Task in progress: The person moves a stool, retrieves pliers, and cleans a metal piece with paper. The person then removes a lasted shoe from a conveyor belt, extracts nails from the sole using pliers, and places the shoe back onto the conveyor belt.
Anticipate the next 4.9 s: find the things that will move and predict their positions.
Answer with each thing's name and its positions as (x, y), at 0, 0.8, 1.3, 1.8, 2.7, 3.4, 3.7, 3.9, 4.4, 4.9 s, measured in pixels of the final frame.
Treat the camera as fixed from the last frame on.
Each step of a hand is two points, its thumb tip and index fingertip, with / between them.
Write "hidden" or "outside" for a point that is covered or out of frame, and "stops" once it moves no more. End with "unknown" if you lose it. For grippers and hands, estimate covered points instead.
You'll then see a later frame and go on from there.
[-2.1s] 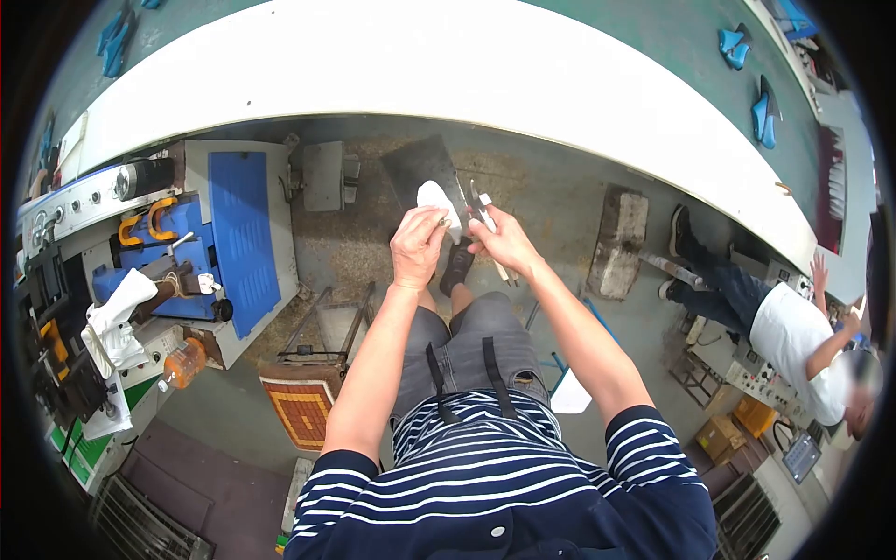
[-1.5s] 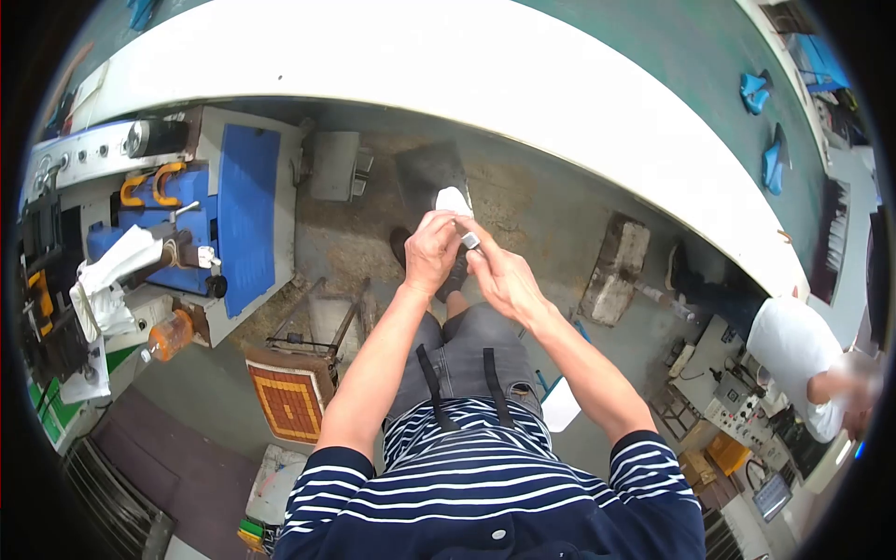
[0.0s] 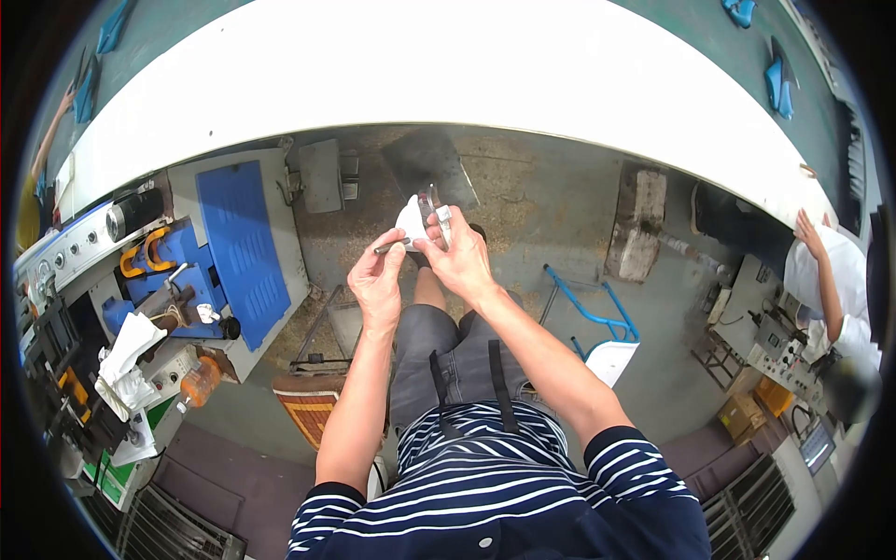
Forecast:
metal lasting pliers: (441, 220) (455, 205) (488, 227) (466, 260) (406, 245) (424, 236) (425, 245) (425, 252) (442, 246) (483, 278)
short metal pin: (393, 246) (412, 236) hidden hidden hidden hidden hidden hidden (429, 229) (429, 229)
left hand: (400, 248)/(395, 232) (422, 237)/(418, 221) (426, 235)/(427, 225) (427, 235)/(421, 224) (419, 240)/(415, 229) (423, 242)/(417, 230) (419, 239)/(415, 229) (426, 248)/(412, 229) (432, 268)/(387, 228) (426, 249)/(401, 212)
right hand: (418, 243)/(435, 222) (429, 229)/(444, 208) (473, 233)/(472, 229) (461, 284)/(464, 251) (428, 271)/(400, 226) (431, 276)/(402, 231) (436, 278)/(412, 231) (442, 282)/(425, 226) (447, 296)/(453, 225) (445, 293)/(432, 250)

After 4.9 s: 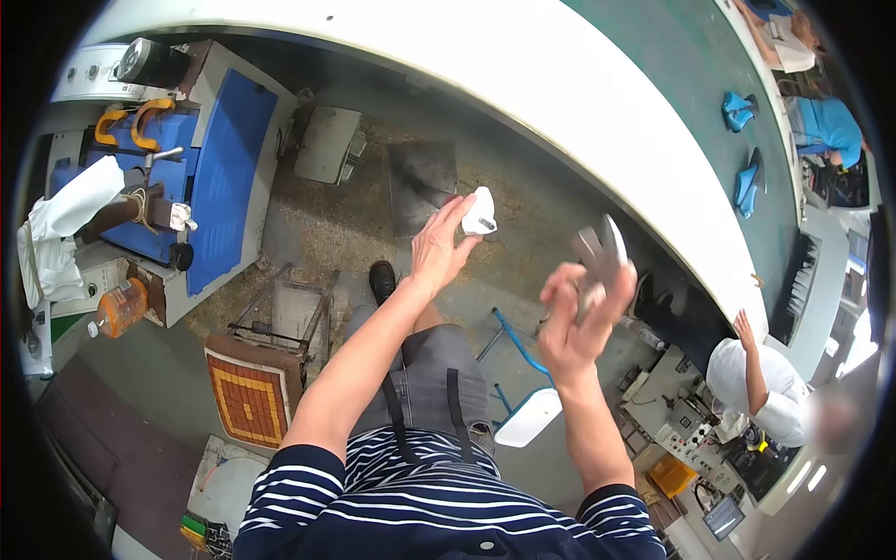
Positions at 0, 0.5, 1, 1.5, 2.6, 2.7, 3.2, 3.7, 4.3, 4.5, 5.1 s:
metal lasting pliers: (599, 263) (595, 255) (590, 246) hidden (536, 293) (535, 294) (519, 312) (535, 254) (513, 242) (511, 245) (523, 235)
white paper: (479, 211) (479, 211) (480, 212) (479, 212) (489, 199) (491, 201) (489, 228) (479, 215) stops
left hand: (475, 240)/(471, 196) (470, 240)/(473, 201) (466, 236)/(472, 198) (464, 232)/(470, 195) (497, 222)/(495, 215) (502, 220)/(500, 214) (482, 256)/(483, 194) (474, 236)/(477, 198) stops
right hand: (542, 273)/(571, 227) (500, 267)/(506, 221) (532, 265)/(572, 214) (498, 260)/(500, 211) (518, 301)/(551, 267) (519, 302)/(552, 269) (516, 326)/(518, 301) (527, 287)/(539, 269) (501, 275)/(518, 259) (503, 280)/(521, 259) (507, 273)/(529, 247)

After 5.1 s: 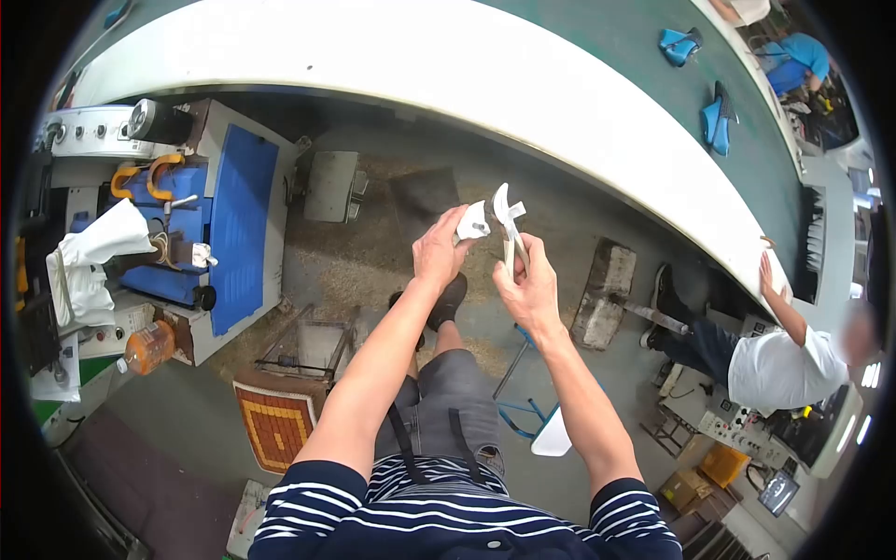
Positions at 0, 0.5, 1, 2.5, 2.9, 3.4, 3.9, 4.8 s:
metal lasting pliers: (510, 228) (509, 232) (562, 254) (550, 225) (493, 234) (532, 296) (529, 322) (559, 401)
left hand: (472, 239)/(466, 207) (471, 238)/(465, 207) (471, 240)/(467, 209) (470, 238)/(464, 208) (469, 238)/(462, 205) (481, 230)/(477, 220) (474, 225)/(472, 215) (551, 271)/(544, 258)
right hand: (501, 266)/(518, 239) (501, 266)/(515, 243) (511, 270)/(530, 248) (500, 262)/(517, 244) (492, 268)/(508, 253) (517, 320)/(525, 313) (522, 351)/(521, 337) (553, 414)/(550, 414)

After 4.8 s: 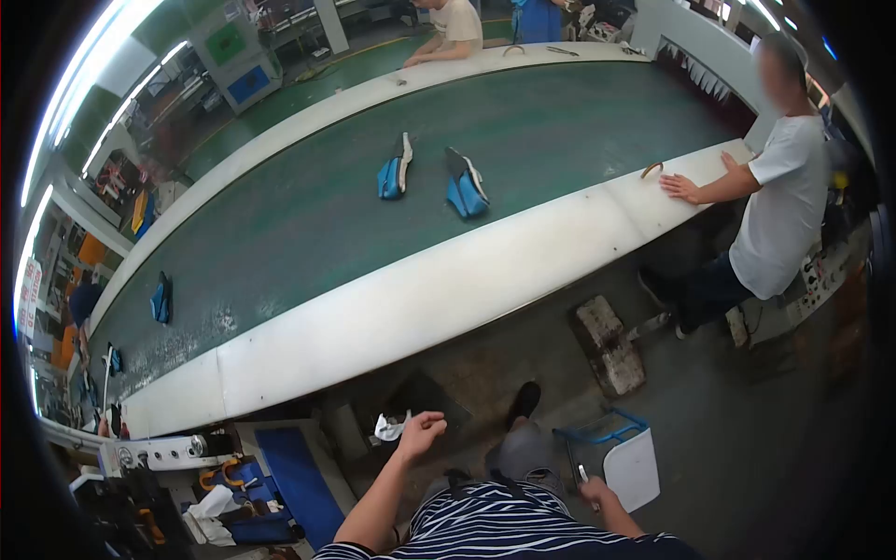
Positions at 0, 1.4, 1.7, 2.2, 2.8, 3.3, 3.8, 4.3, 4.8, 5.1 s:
metal lasting pliers: (582, 475) (604, 361) (587, 357) (570, 256) (520, 186) (501, 226) (546, 226) (562, 240) (581, 247) (563, 227)
black shoe on blue last: (395, 168) (390, 169) (390, 173) (410, 221) (484, 294) (492, 297) (381, 223) (392, 215) (374, 210) (374, 210)
black shoe on blue last: (466, 183) (466, 183) (466, 183) (466, 183) (466, 183) (466, 183) (466, 183) (466, 183) (453, 172) (492, 225)
left hand: (443, 424)/(442, 416) (412, 153)/(390, 145) (407, 154)/(387, 148) (410, 184)/(420, 193) (488, 250)/(477, 255) (496, 250)/(478, 253) (409, 193)/(382, 183) (437, 173)/(414, 160) (462, 157)/(440, 155) (493, 209)/(473, 202)
right hand: (580, 487)/(584, 487) (596, 373)/(600, 367) (585, 367)/(589, 359) (567, 262)/(567, 258) (520, 194)/(518, 177) (511, 233)/(497, 212) (550, 233)/(547, 215) (561, 246)/(564, 231) (575, 253)/(575, 254) (571, 227)/(553, 237)

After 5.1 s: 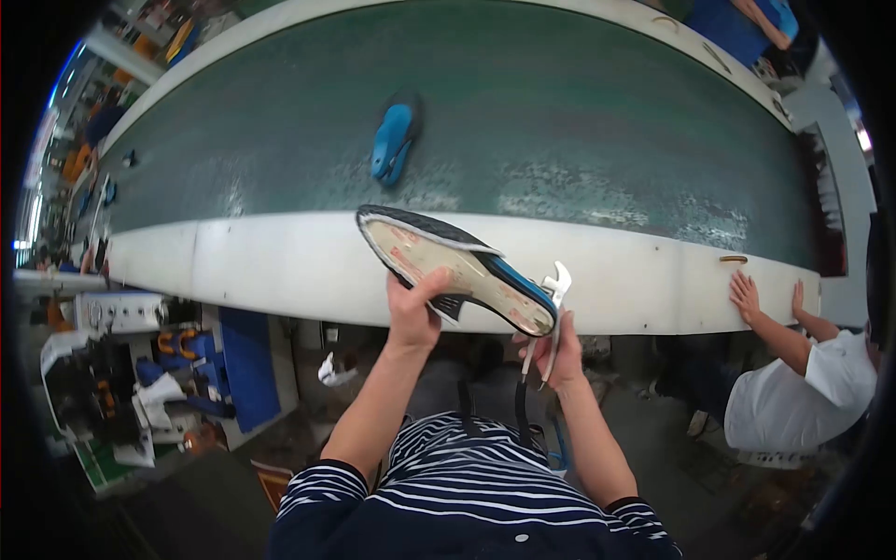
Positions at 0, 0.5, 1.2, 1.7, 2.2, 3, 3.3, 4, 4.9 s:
metal lasting pliers: (554, 301) (368, 396) (307, 371) (284, 411) (261, 418) (273, 418) (278, 416) (251, 415) hidden
black shoe on blue last: (452, 267) (336, 429) (293, 401) (279, 407) (279, 411) stops
left hand: (442, 275)/(430, 239) (300, 444)/(300, 430) (269, 423)/(270, 416) (249, 407)/(255, 403) (255, 415)/(255, 406) (256, 416)/(252, 408) (263, 424)/(254, 412) (268, 429)/(252, 412) (247, 424)/(254, 423)
right hand: (562, 312)/(538, 302) (363, 405)/(370, 399) (298, 370)/(310, 373) (284, 421)/(287, 415) (260, 426)/(268, 422) (275, 429)/(278, 421) (281, 428)/(283, 414) (262, 418)/(239, 397) (257, 436)/(236, 422)

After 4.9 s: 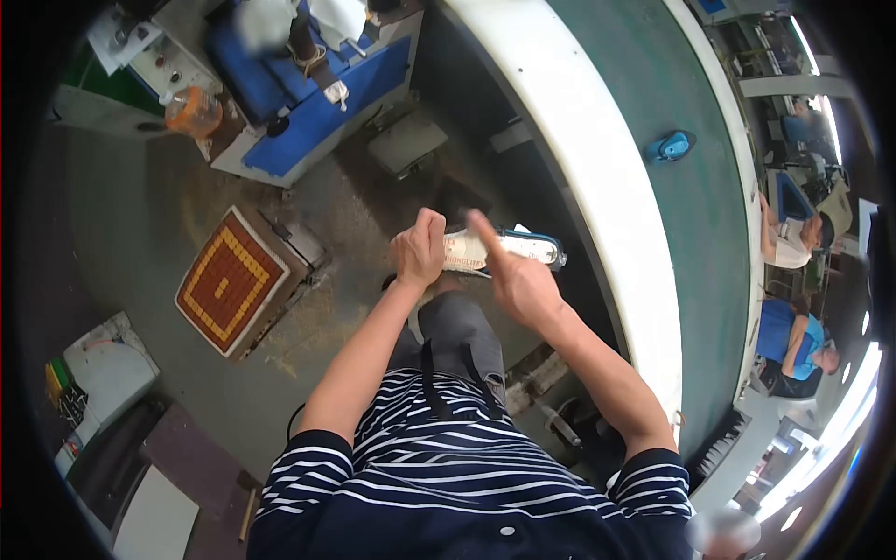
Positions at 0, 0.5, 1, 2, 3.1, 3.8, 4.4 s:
metal lasting pliers: hidden hidden (523, 250) (626, 271) (621, 297) (607, 297) (603, 293)
black shoe on blue last: (482, 251) (478, 254) (490, 257) (581, 283) (592, 276) stops
left hand: (438, 218)/(436, 223) (420, 210)/(424, 216) (449, 219)/(437, 234) (567, 304)/(597, 264) (576, 294)/(598, 257) (575, 293)/(597, 261) (577, 294)/(589, 272)
right hand: (497, 269)/(480, 218) (474, 277)/(472, 211) (529, 265)/(545, 216) (615, 283)/(626, 279) (619, 303)/(611, 295) (604, 310)/(606, 309) (598, 318)/(605, 308)

